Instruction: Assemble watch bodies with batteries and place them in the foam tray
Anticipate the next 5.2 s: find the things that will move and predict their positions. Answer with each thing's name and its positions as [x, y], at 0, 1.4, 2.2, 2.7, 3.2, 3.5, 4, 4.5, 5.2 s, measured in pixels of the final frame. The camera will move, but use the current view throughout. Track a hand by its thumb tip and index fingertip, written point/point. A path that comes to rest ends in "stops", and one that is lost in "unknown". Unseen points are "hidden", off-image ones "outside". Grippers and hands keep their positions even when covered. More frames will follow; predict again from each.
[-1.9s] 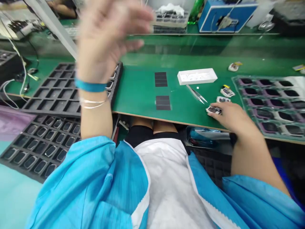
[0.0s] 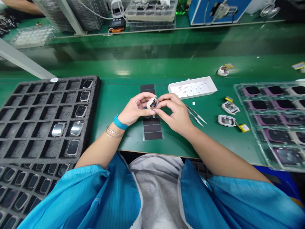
white watch body with yellow battery: [152, 104] [156, 110] [153, 112] [150, 112] [149, 112] [150, 112] [150, 113] [149, 113] [150, 111]
left hand: [157, 114]/[155, 98] [157, 111]/[158, 100] [157, 108]/[157, 106] [154, 108]/[156, 106] [154, 108]/[155, 105] [155, 108]/[154, 106] [154, 109]/[154, 107] [153, 108]/[154, 106] [154, 107]/[154, 104]
right hand: [155, 110]/[156, 111] [166, 110]/[167, 103] [158, 104]/[159, 97] [160, 119]/[158, 118] [163, 120]/[161, 122] [155, 109]/[162, 108] [149, 114]/[159, 107] [151, 113]/[158, 108] [155, 104]/[155, 99]

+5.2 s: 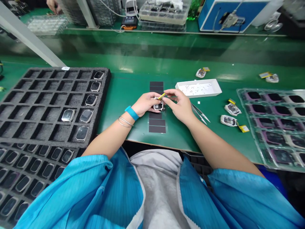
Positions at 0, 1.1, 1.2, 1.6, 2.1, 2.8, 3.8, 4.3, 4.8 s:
white watch body with yellow battery: [158, 104] [159, 100] [160, 99] [159, 98] [55, 129] [61, 132] stops
white watch body with yellow battery: [201, 73] [201, 73] [201, 73] [201, 73] [201, 73] [201, 73] [168, 92] [167, 92] [169, 88]
left hand: [161, 102]/[162, 99] [160, 100]/[164, 94] [162, 101]/[164, 93] [163, 103]/[166, 95] [68, 126]/[56, 117] [165, 115]/[167, 96] [164, 94]/[169, 86] [165, 100]/[169, 86] [166, 95]/[168, 84]
right hand: [163, 99]/[164, 94] [160, 105]/[160, 101] [160, 105]/[162, 96] [153, 108]/[163, 93] [157, 103]/[162, 99] unknown

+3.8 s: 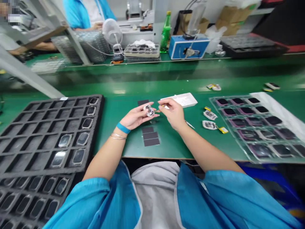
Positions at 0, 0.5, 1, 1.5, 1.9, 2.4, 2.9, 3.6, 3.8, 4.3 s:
white watch body with yellow battery: [150, 111] [149, 112] [149, 110] [150, 111] [149, 110] [148, 111] [151, 119] [145, 122] [145, 122] [146, 118]
left hand: [149, 111]/[153, 105] [151, 116]/[153, 104] [150, 113]/[152, 103] [149, 113]/[148, 104] [150, 112]/[145, 103] [150, 111]/[147, 107] [154, 116]/[153, 112] [149, 119]/[150, 117] [149, 119]/[149, 117] [149, 115]/[148, 113]
right hand: [157, 107]/[157, 104] [150, 115]/[151, 115] [152, 114]/[153, 116] [158, 107]/[159, 108] [152, 112]/[153, 109] [157, 114]/[155, 110] [151, 111]/[150, 110] [152, 127]/[151, 128] [153, 127]/[152, 128] [152, 116]/[155, 117]

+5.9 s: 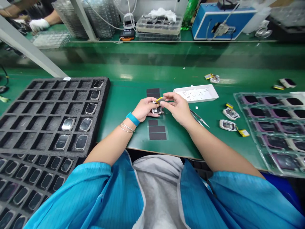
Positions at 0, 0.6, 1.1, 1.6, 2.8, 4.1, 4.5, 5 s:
white watch body with yellow battery: [157, 109] [157, 107] [158, 103] [98, 112] [77, 107] stops
white watch body with yellow battery: [215, 79] [215, 79] [215, 79] hidden hidden [162, 105] stops
left hand: [160, 104]/[159, 101] [158, 104]/[160, 100] [164, 103]/[162, 96] [98, 115]/[100, 102] [81, 109]/[69, 107] stops
right hand: [159, 102]/[162, 97] [159, 102]/[157, 104] [156, 108]/[159, 93] [156, 106]/[162, 95] unknown

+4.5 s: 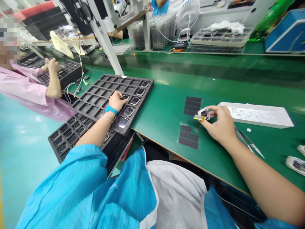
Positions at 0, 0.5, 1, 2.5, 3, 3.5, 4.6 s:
white watch body with yellow battery: [204, 114] [204, 114] [205, 114] [207, 113] [203, 108] [198, 108] [199, 108]
left hand: [126, 100]/[121, 97] [126, 100]/[121, 98] [126, 100]/[121, 98] [129, 99]/[124, 94] [208, 104]/[212, 103] [202, 107]/[208, 98] [204, 110]/[204, 100]
right hand: [198, 118]/[204, 111] [198, 118]/[204, 111] [199, 118]/[204, 111] [200, 117]/[206, 109] [196, 110]/[204, 106] [203, 110]/[202, 112] [230, 108]/[230, 108]

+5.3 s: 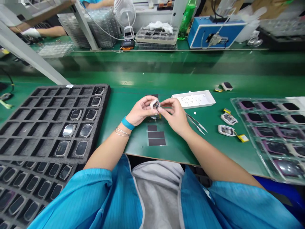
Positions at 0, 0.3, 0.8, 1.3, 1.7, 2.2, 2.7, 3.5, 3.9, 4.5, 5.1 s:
white watch body with yellow battery: [155, 106] [152, 106] [159, 115] [154, 112] [149, 117] [149, 118] [153, 117] [153, 115] [153, 116] [153, 115] [155, 115]
left hand: [159, 112]/[156, 101] [156, 107]/[152, 99] [161, 116]/[161, 107] [156, 110]/[157, 106] [154, 116]/[155, 113] [154, 117]/[155, 113] [158, 114]/[157, 111] [156, 113]/[156, 109] [156, 113]/[156, 110] [156, 112]/[156, 109] [158, 115]/[158, 110]
right hand: [157, 110]/[160, 108] [160, 113]/[160, 110] [162, 108]/[160, 107] [158, 109]/[158, 104] [156, 126]/[155, 126] [158, 123]/[160, 126] [153, 118]/[160, 115] [157, 113]/[162, 115] [153, 116]/[161, 111] [156, 115]/[157, 111] [158, 109]/[157, 109]

